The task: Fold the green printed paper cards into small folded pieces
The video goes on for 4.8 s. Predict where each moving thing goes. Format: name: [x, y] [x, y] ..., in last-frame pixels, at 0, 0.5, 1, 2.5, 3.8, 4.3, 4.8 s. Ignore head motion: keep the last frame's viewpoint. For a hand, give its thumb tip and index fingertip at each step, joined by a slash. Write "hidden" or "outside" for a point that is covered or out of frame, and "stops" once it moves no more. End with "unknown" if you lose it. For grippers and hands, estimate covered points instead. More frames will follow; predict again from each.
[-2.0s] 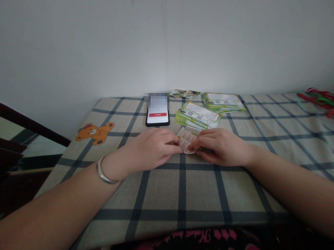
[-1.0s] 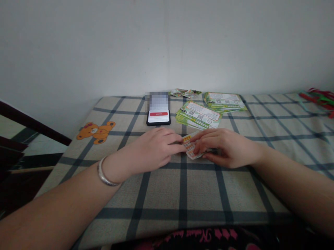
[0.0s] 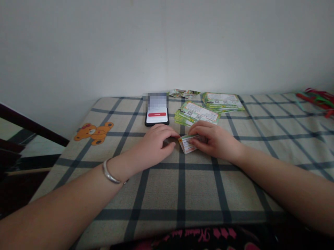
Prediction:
small folded printed paper card: [190, 143] [190, 143] [191, 143] [183, 141] [183, 138] [182, 141] [183, 138]
left hand: [173, 143]/[179, 138] [176, 142]/[181, 140] [180, 142]/[182, 140] [174, 136]/[175, 134] [173, 135]/[176, 131] [171, 135]/[176, 134] [174, 137]/[174, 136]
right hand: [192, 141]/[189, 141] [190, 141]/[188, 136] [189, 141]/[189, 136] [189, 138]/[195, 136] [189, 134]/[198, 133] [188, 136]/[191, 135] [191, 134]/[192, 137]

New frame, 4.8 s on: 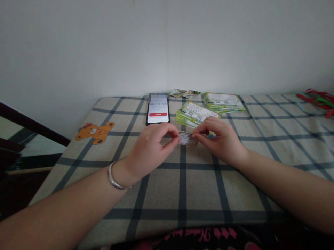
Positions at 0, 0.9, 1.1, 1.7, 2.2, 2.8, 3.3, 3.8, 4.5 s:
left hand: [177, 137]/[177, 136] [177, 137]/[175, 139] [179, 137]/[179, 132] [178, 139]/[182, 139] [176, 134]/[179, 132] [176, 134]/[178, 127] [177, 135]/[178, 133] [175, 138]/[176, 138] [175, 138]/[175, 139]
right hand: [194, 134]/[195, 137] [199, 131]/[201, 135] [195, 134]/[196, 138] [192, 137]/[193, 139] [191, 138]/[192, 132] [192, 136]/[193, 132] [191, 137]/[194, 135] [189, 140]/[190, 139] [189, 140]/[189, 138]

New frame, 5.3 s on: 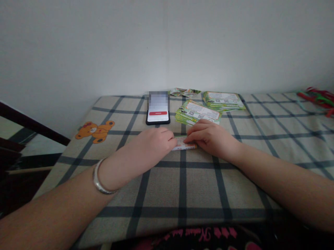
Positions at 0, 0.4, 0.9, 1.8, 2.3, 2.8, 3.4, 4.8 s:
left hand: [168, 146]/[171, 148] [166, 149]/[173, 148] [164, 153]/[174, 151] [164, 157]/[170, 155] [167, 159]/[176, 154] [164, 162]/[174, 157] stops
right hand: [192, 138]/[185, 144] [191, 148]/[186, 147] [188, 150]/[187, 148] [187, 149]/[187, 147] [188, 150]/[187, 147] [188, 150]/[186, 146] [185, 155]/[177, 152] [188, 154]/[179, 153]

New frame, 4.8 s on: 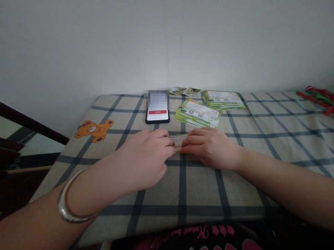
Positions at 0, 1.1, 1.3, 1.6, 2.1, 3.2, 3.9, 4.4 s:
small folded printed paper card: [180, 142] [184, 143] [184, 143] [184, 144] [185, 144] [184, 141] [184, 137] [187, 130]
left hand: [165, 160]/[173, 156] [162, 158]/[174, 155] [162, 154]/[175, 155] [163, 154]/[174, 157] [167, 150]/[172, 157] [178, 145]/[177, 134] [177, 140]/[181, 133] [178, 140]/[183, 130]
right hand: [188, 153]/[178, 152] [203, 149]/[199, 155] [205, 150]/[201, 156] [209, 149]/[201, 157] [208, 145]/[201, 155] [189, 147]/[187, 131] [196, 135]/[193, 133] [200, 131]/[197, 133]

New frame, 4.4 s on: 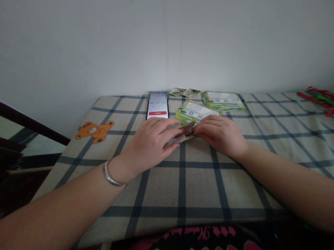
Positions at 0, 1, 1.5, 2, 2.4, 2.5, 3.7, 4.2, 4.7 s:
left hand: [177, 142]/[182, 132] [173, 135]/[179, 131] [174, 140]/[181, 136] [178, 147]/[183, 143] [180, 149]/[186, 146] [180, 148]/[186, 147] [181, 150]/[188, 147] [179, 151]/[189, 148] [178, 152]/[190, 148]
right hand: [199, 132]/[195, 135] [193, 147]/[186, 146] [196, 148]/[189, 151] [198, 148]/[192, 151] [196, 144]/[191, 145] [195, 142]/[191, 142] [192, 137]/[189, 138] [190, 137]/[188, 137] [193, 141]/[191, 141]

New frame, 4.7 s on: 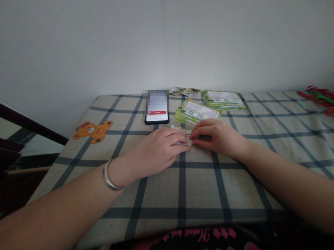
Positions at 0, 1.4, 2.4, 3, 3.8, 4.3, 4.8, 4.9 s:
left hand: [178, 152]/[190, 148] [178, 154]/[187, 149] [177, 155]/[184, 150] [176, 157]/[184, 149] [177, 161]/[186, 149] [176, 161]/[186, 150] [174, 159]/[185, 152] [174, 158]/[185, 152]
right hand: [194, 142]/[191, 141] [191, 142]/[186, 140] [194, 149]/[188, 149] [193, 147]/[186, 147] [198, 142]/[191, 141] [201, 138]/[193, 137] [200, 136]/[196, 136] [199, 136]/[196, 135]

